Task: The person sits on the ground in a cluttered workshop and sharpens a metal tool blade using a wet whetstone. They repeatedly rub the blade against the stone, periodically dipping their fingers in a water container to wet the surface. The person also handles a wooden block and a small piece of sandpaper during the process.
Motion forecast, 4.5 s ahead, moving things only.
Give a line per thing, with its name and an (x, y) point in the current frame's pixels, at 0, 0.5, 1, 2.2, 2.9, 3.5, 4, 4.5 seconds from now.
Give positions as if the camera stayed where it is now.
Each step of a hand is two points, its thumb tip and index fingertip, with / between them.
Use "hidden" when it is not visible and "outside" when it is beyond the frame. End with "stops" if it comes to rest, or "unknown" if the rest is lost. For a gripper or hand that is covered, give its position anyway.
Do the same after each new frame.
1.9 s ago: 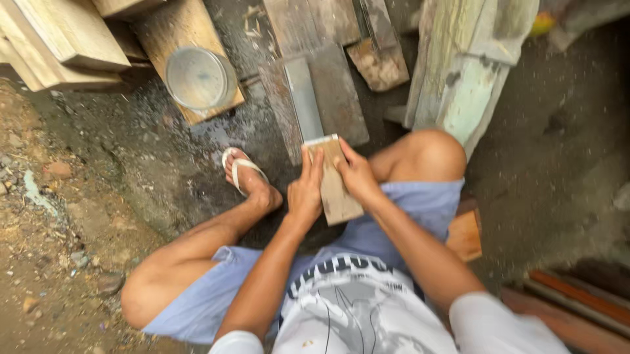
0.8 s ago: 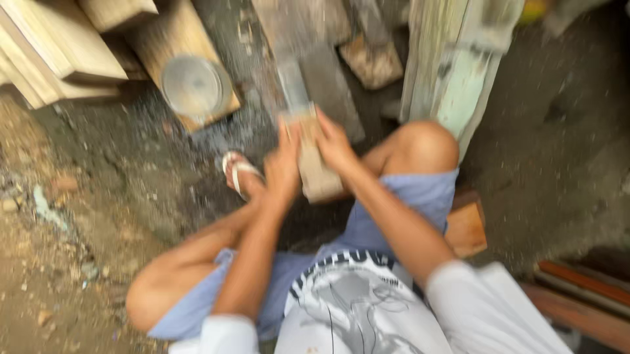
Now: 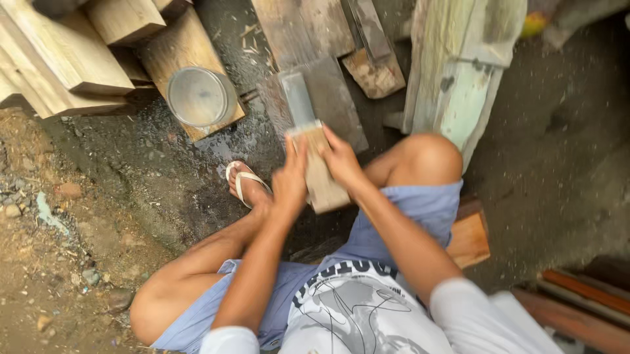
wooden blade-holder block: (320, 170) (315, 153) (302, 108) (312, 142) (307, 141) (303, 119) (313, 160) (309, 153)
slotted metal planer blade: (304, 128) (302, 107) (291, 66) (301, 101) (292, 98) (293, 80) (297, 117) (293, 110)
left hand: (292, 160)/(296, 126) (295, 137)/(288, 106) (290, 137)/(292, 106) (294, 146)/(300, 113) (289, 146)/(291, 114) (286, 163)/(289, 129) (287, 135)/(289, 107) (293, 134)/(283, 107)
right hand: (318, 138)/(319, 117) (311, 117)/(312, 95) (311, 114)/(306, 93) (314, 119)/(316, 102) (310, 123)/(307, 103) (308, 120)/(304, 102) (304, 111)/(302, 91) (305, 111)/(300, 100)

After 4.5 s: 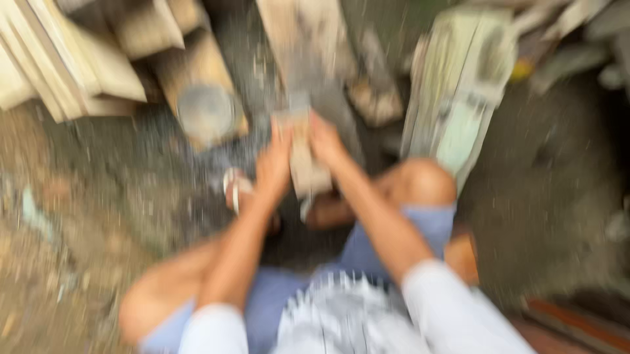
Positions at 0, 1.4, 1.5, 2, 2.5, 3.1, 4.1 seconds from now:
wooden blade-holder block: (305, 157) (323, 161) (315, 139) (319, 151) (322, 166) (315, 176) (305, 205)
slotted metal planer blade: (292, 114) (316, 122) (309, 101) (314, 109) (315, 125) (304, 131) (280, 160)
left hand: (291, 138)/(283, 111) (304, 144)/(310, 113) (304, 148)/(305, 116) (301, 144)/(310, 116) (307, 142)/(313, 118) (296, 143)/(296, 113) (202, 153)/(212, 141)
right hand: (303, 116)/(300, 104) (322, 124)/(325, 106) (320, 137)/(319, 122) (324, 130)/(324, 116) (320, 119)/(319, 105) (312, 113)/(312, 97) (312, 181)/(314, 144)

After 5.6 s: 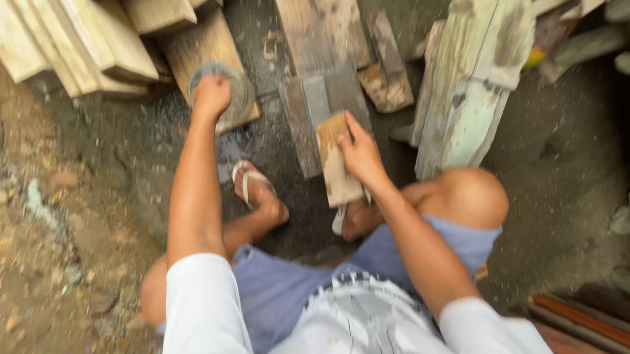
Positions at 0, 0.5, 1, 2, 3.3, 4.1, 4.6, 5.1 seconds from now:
wooden blade-holder block: (340, 160) (338, 160) (330, 150) (321, 144) (326, 152) (333, 158) (345, 168) (341, 155)
slotted metal planer blade: (330, 117) (322, 122) (320, 113) (309, 102) (313, 112) (322, 120) (333, 129) (330, 116)
left hand: (235, 85)/(234, 86) (276, 107)/(279, 121) (308, 149)/(313, 117) (302, 147)/(300, 119) (304, 153)/(303, 120) (313, 159)/(311, 125) (317, 153)/(315, 119) (319, 146)/(319, 113)
right hand: (342, 140)/(348, 116) (339, 146)/(338, 125) (336, 132)/(335, 115) (329, 133)/(328, 113) (331, 132)/(330, 115) (339, 139)/(338, 122) (343, 131)/(343, 112) (341, 126)/(336, 117)

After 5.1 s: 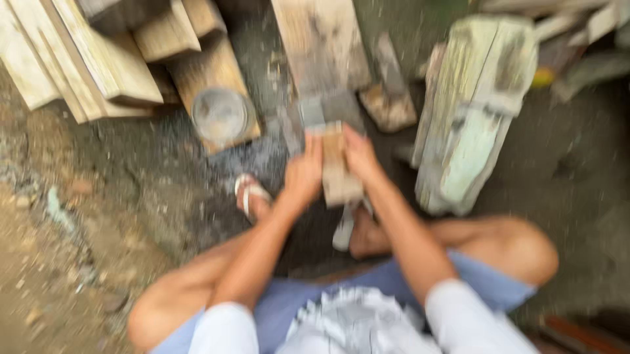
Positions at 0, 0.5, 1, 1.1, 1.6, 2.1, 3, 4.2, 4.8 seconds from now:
wooden blade-holder block: (336, 167) (329, 143) (333, 169) (339, 180) (329, 155) (317, 146) (326, 176) (343, 179) (344, 193)
slotted metal planer blade: (324, 129) (320, 106) (325, 130) (330, 142) (318, 116) (307, 106) (311, 137) (335, 139) (324, 146)
left hand: (314, 158)/(312, 128) (312, 163)/(312, 129) (312, 167)/(312, 131) (312, 164)/(313, 131) (309, 151)/(308, 126) (297, 149)/(297, 124) (295, 161)/(295, 127) (317, 162)/(316, 128) (292, 157)/(286, 132)
right hand: (336, 138)/(332, 128) (340, 143)/(340, 125) (341, 143)/(342, 125) (340, 141)/(341, 123) (334, 136)/(329, 121) (326, 139)/(325, 120) (323, 138)/(324, 120) (344, 137)/(345, 120) (350, 167)/(352, 134)

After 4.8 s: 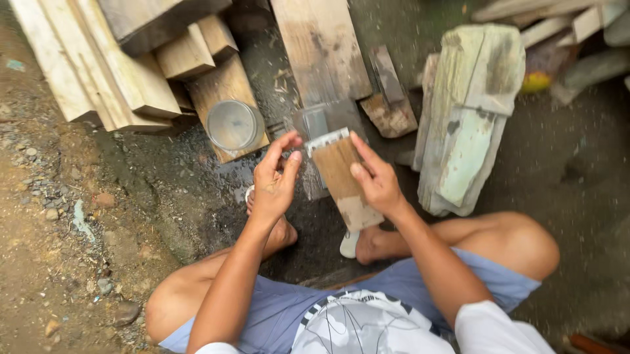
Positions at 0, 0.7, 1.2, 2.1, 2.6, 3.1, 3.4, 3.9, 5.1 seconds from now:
wooden blade-holder block: (346, 183) (336, 214) (327, 221) (358, 172) (358, 163) (354, 145) stops
slotted metal planer blade: (328, 141) (308, 182) (302, 188) (246, 131) (264, 161) (301, 183) (294, 188) (287, 187) (290, 179)
left hand: (299, 149)/(293, 126) (291, 186)/(290, 186) (297, 197)/(290, 194) (243, 140)/(242, 142) (256, 169)/(255, 162) (268, 200)/(273, 200) (260, 183)/(273, 187) (290, 183)/(283, 186) (266, 176)/(282, 163)
right hand: (352, 160)/(354, 130) (340, 204)/(335, 169) (330, 213)/(319, 179) (360, 159)/(364, 139) (359, 135)/(361, 125) (317, 173)/(312, 172) (304, 180)/(298, 180) (296, 179)/(289, 180) (291, 186)/(299, 186)

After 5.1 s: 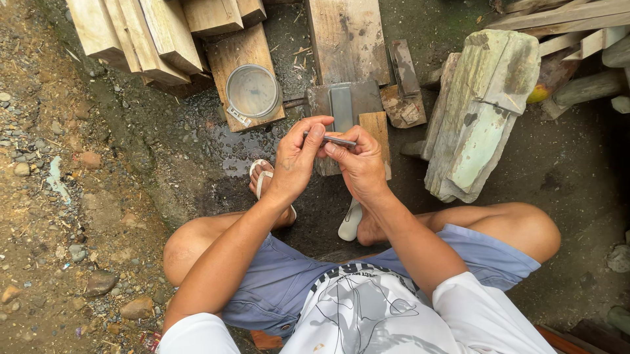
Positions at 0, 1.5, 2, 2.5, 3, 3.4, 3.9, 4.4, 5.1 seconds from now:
slotted metal planer blade: (331, 140) (346, 142) (351, 114) (352, 112) (345, 119) (306, 141) (304, 138) (298, 136) (304, 134)
left hand: (314, 129)/(325, 123) (235, 75)/(241, 89) (316, 82)/(321, 95) (342, 110)/(336, 98) (336, 130)/(329, 124) (308, 138)/(305, 141) (303, 136)/(302, 138) (300, 134)/(299, 135) (300, 131)/(300, 133)
right hand: (328, 148)/(337, 149) (346, 141)/(345, 130) (361, 112)/(358, 113) (353, 103)/(350, 101) (346, 115)/(348, 113) (328, 137)/(353, 112) (340, 131)/(351, 118) (335, 137)/(357, 116) (337, 131)/(363, 110)

